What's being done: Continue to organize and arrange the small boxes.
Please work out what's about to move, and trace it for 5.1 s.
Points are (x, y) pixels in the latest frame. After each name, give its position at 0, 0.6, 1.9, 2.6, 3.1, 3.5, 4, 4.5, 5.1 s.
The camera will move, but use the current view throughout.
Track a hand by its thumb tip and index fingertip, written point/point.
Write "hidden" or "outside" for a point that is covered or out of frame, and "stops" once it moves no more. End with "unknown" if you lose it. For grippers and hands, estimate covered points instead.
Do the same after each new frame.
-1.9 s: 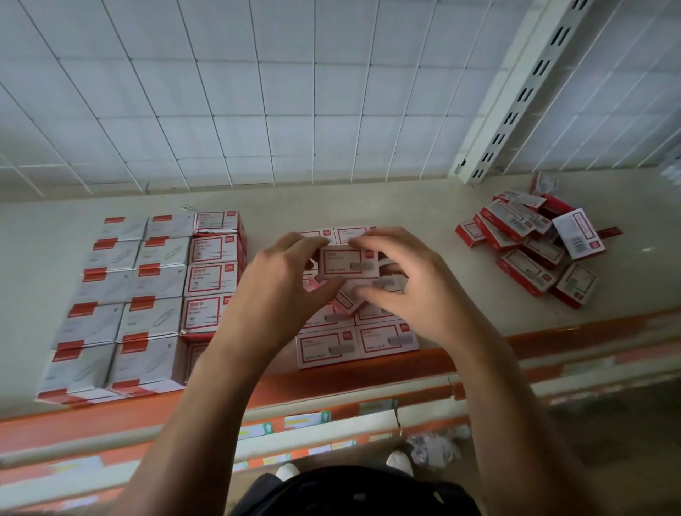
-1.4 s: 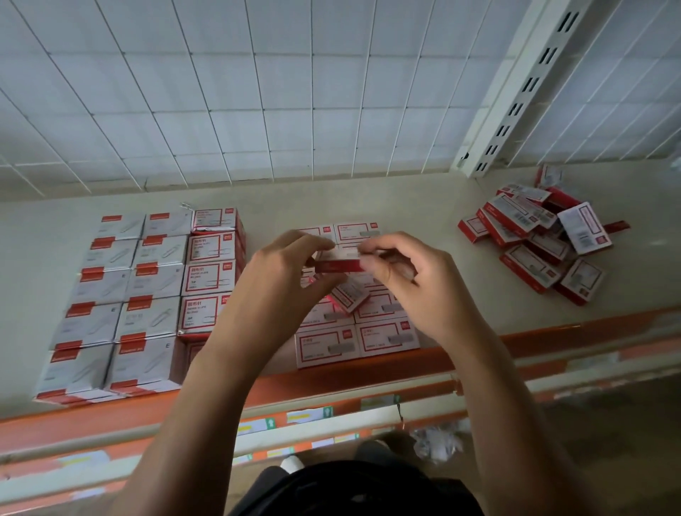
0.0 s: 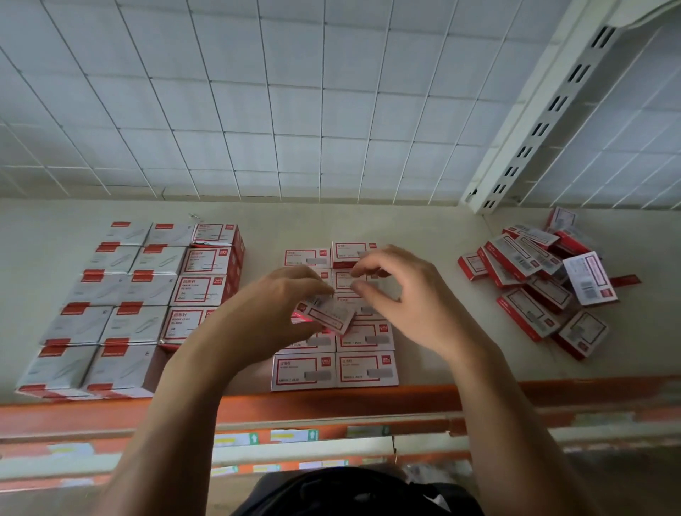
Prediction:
small red and white staple box: (326, 313) (336, 291) (339, 289) (304, 264) (304, 254) (317, 253) (318, 253) (311, 253) (311, 253)
left hand: (328, 320)/(342, 282) (330, 301)/(337, 269) (334, 317)/(335, 271) (288, 287)/(292, 241) (294, 270)/(299, 235) (316, 263)/(315, 231) (319, 261)/(323, 235) (333, 262)/(335, 220) (466, 272)/(473, 229)
right hand: (354, 286)/(356, 271) (355, 311)/(353, 279) (342, 299)/(343, 253) (320, 281)/(319, 245) (318, 262)/(315, 237) (361, 259)/(349, 236) (358, 260)/(348, 239) (369, 257)/(370, 227) (490, 272)/(504, 239)

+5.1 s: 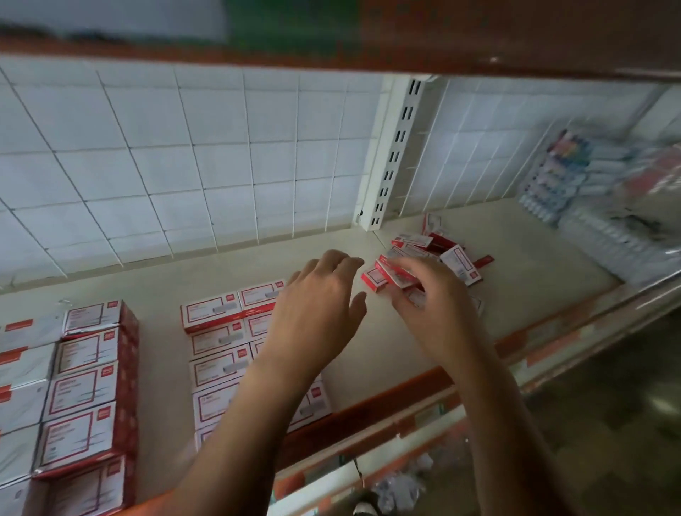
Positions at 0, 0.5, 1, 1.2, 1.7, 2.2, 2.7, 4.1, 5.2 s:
small red and white staple box: (461, 265) (464, 266) (477, 257) (464, 257) (303, 305) (248, 342) (244, 343) (270, 321) (250, 328)
small red and white staple box: (395, 271) (395, 271) (406, 262) (399, 264) (247, 342) (239, 377) (239, 377) (227, 367) (243, 342)
left hand: (367, 288)/(363, 250) (426, 279)/(416, 250) (436, 272)/(399, 234) (427, 277)/(390, 237) (278, 352)/(225, 314) (236, 370)/(217, 322) (233, 357)/(223, 324) (243, 358)/(221, 323) (242, 361)/(234, 325)
right hand: (386, 283)/(390, 252) (444, 274)/(459, 248) (470, 266)/(476, 235) (455, 268)/(459, 238) (304, 320)/(296, 279) (257, 358)/(242, 311) (258, 356)/(253, 314) (282, 328)/(278, 310) (266, 326)/(254, 311)

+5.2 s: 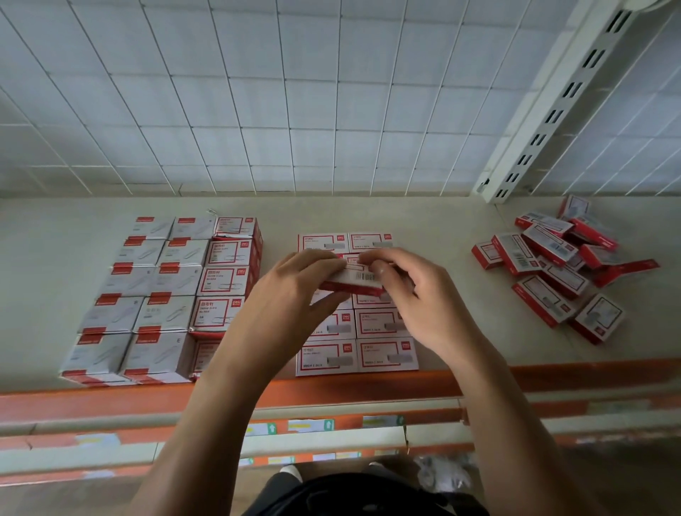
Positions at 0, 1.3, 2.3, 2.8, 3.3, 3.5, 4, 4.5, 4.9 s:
small red and white staple box: (351, 277) (318, 271) (335, 264) stops
small red and white staple box: (516, 253) (516, 253) (516, 253) (516, 253) (516, 253) (516, 253) (524, 259) (509, 252) (461, 254)
left hand: (344, 295)/(342, 262) (313, 294)/(311, 257) (340, 273)/(341, 253) (337, 271)/(342, 250) (353, 279)/(356, 245) (404, 290)/(407, 263) (556, 290)/(542, 241) (553, 272)/(523, 217) (499, 275)/(467, 219)
right hand: (372, 269)/(362, 253) (334, 282)/(331, 257) (373, 280)/(364, 256) (379, 281)/(371, 257) (396, 284)/(399, 251) (440, 286)/(440, 261) (606, 297)/(604, 273) (563, 252)/(568, 231) (543, 249)/(546, 232)

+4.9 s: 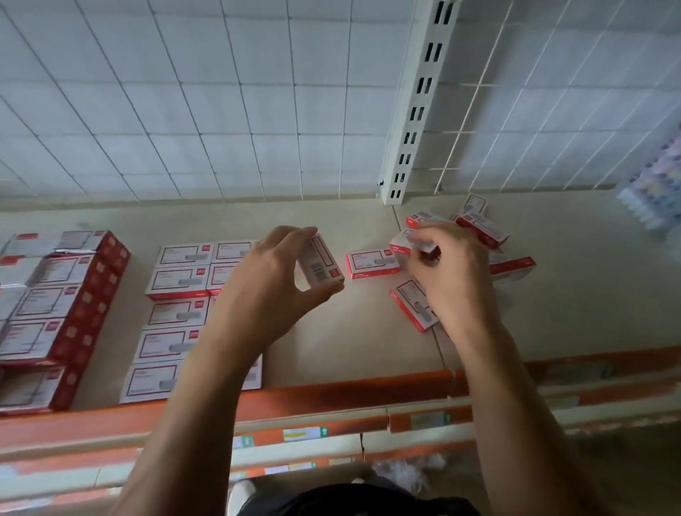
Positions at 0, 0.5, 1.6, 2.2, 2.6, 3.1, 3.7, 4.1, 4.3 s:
small red and white staple box: (319, 261) (172, 278) (136, 282) (136, 282) (155, 290) (166, 284) (190, 273) (183, 281) (192, 286)
small red and white staple box: (413, 244) (236, 258) (175, 303) (209, 302) (210, 306) (185, 308) (157, 311) stops
left hand: (342, 283)/(316, 225) (194, 300)/(170, 239) (174, 332)/(178, 277) (180, 321)/(174, 270) (175, 315)/(160, 266) (178, 314)/(164, 255) (181, 318)/(177, 257) (156, 278)/(169, 257) (179, 318)/(178, 265)
right hand: (411, 252)/(413, 234) (242, 272)/(241, 251) (199, 318)/(213, 261) (239, 317)/(242, 285) (237, 316)/(242, 292) (212, 302)/(215, 279) (189, 298)/(192, 269) (192, 309)/(186, 256) (200, 307)/(201, 258)

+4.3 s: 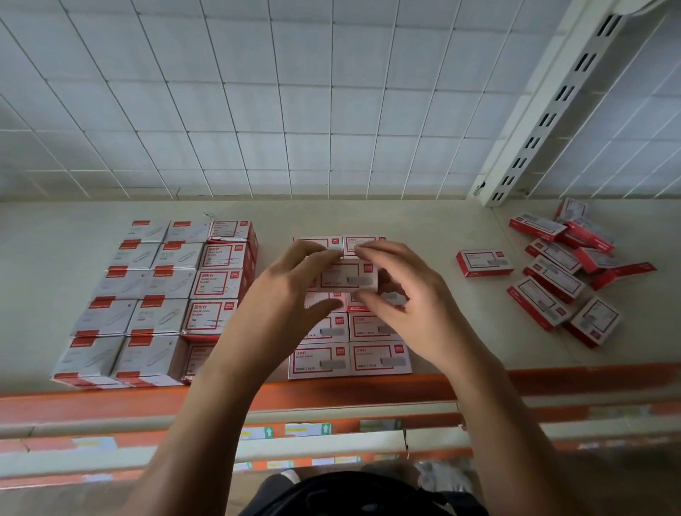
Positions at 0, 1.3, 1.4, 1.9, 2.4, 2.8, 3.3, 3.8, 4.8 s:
small red and white staple box: (348, 275) (330, 295) (330, 295) (330, 295) (333, 289) (315, 294) stops
small red and white staple box: (484, 263) (484, 263) (484, 263) (484, 263) (484, 263) (484, 263) (500, 264) (489, 282) (327, 336)
small red and white staple box: (538, 302) (538, 302) (538, 302) (538, 302) (538, 302) (538, 302) (547, 302) (535, 305) (385, 326)
left hand: (340, 304)/(339, 255) (330, 309)/(338, 278) (332, 306)/(339, 277) (342, 306)/(342, 278) (352, 294)/(348, 269) (420, 308)/(420, 283) (509, 281)/(505, 243) (501, 292)/(503, 263) (334, 362)/(339, 314)
right hand: (360, 294)/(361, 249) (367, 308)/(358, 268) (369, 308)/(359, 269) (365, 308)/(357, 272) (366, 280)/(367, 253) (453, 298)/(461, 272) (540, 307)/(555, 283) (533, 305)/(546, 278) (394, 345)/(387, 312)

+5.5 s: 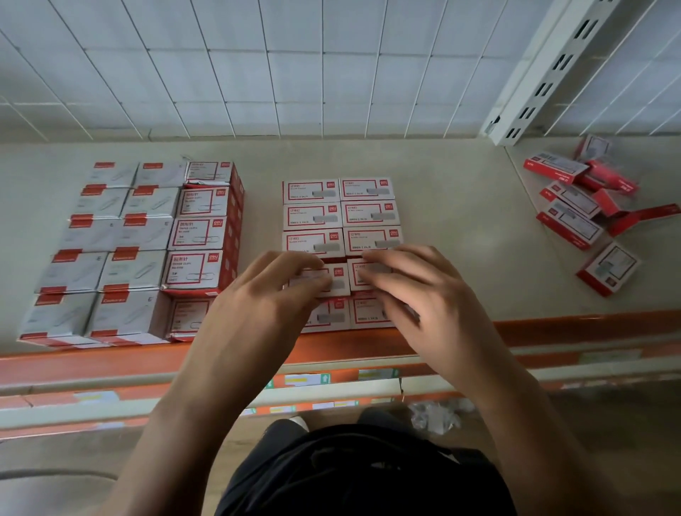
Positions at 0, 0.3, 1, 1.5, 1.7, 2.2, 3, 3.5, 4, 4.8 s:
small red and white staple box: (322, 281) (320, 277) (328, 274) (308, 276) (308, 276) (308, 276) (308, 276) (308, 276) (308, 276) hidden
small red and white staple box: (610, 268) (610, 268) (610, 268) (610, 268) (610, 268) (587, 273) (606, 255) (404, 230) (378, 250) (394, 235)
small red and white staple box: (570, 223) (570, 223) (570, 223) (570, 223) (570, 223) (570, 223) (566, 216) (338, 241) (322, 256) (341, 256)
left hand: (320, 296)/(323, 279) (319, 297)/(320, 273) (327, 288)/(328, 271) (430, 278)/(422, 249) (531, 281)/(524, 244) (597, 266)/(594, 233) (594, 234)/(558, 192) (367, 256)/(323, 227) (344, 283)/(305, 237) (372, 269)/(362, 215)
right hand: (382, 288)/(368, 267) (379, 288)/(367, 262) (393, 286)/(386, 257) (477, 266)/(478, 232) (551, 276)/(558, 243) (599, 279)/(625, 243) (632, 269)/(643, 232) (409, 252)/(418, 209) (377, 277)/(377, 231) (412, 266)/(410, 215)

